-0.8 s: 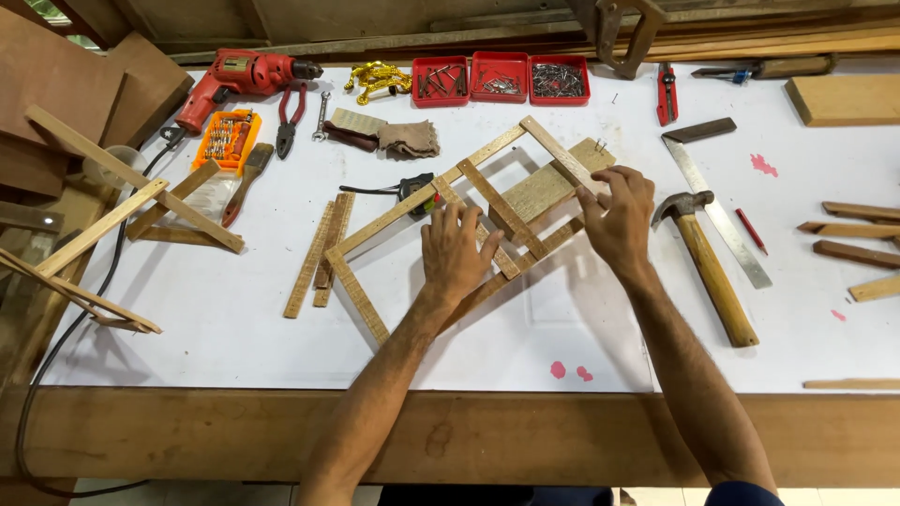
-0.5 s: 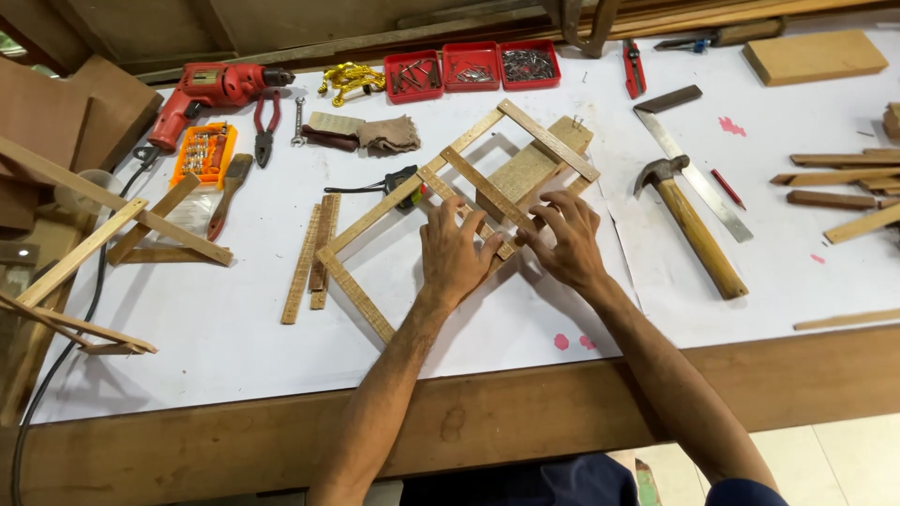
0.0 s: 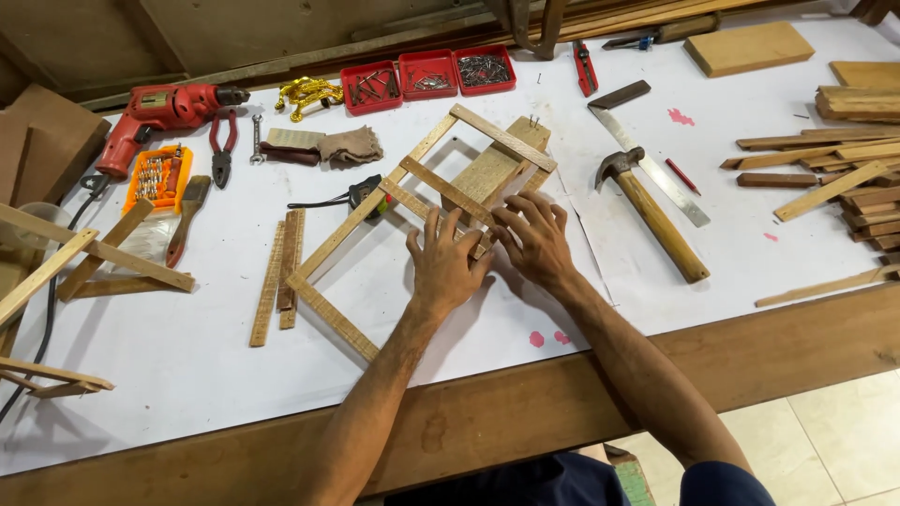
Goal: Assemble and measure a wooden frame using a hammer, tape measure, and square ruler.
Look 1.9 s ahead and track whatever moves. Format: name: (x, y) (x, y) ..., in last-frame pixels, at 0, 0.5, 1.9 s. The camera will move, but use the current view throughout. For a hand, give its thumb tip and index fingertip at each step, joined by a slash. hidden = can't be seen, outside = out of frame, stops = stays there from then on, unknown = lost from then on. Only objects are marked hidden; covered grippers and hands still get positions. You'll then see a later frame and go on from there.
left hand: (492, 260)/(479, 235) (509, 253)/(494, 232) (555, 218)/(547, 191)
right hand: (494, 233)/(497, 212) (509, 218)/(510, 202) (563, 194)/(567, 176)

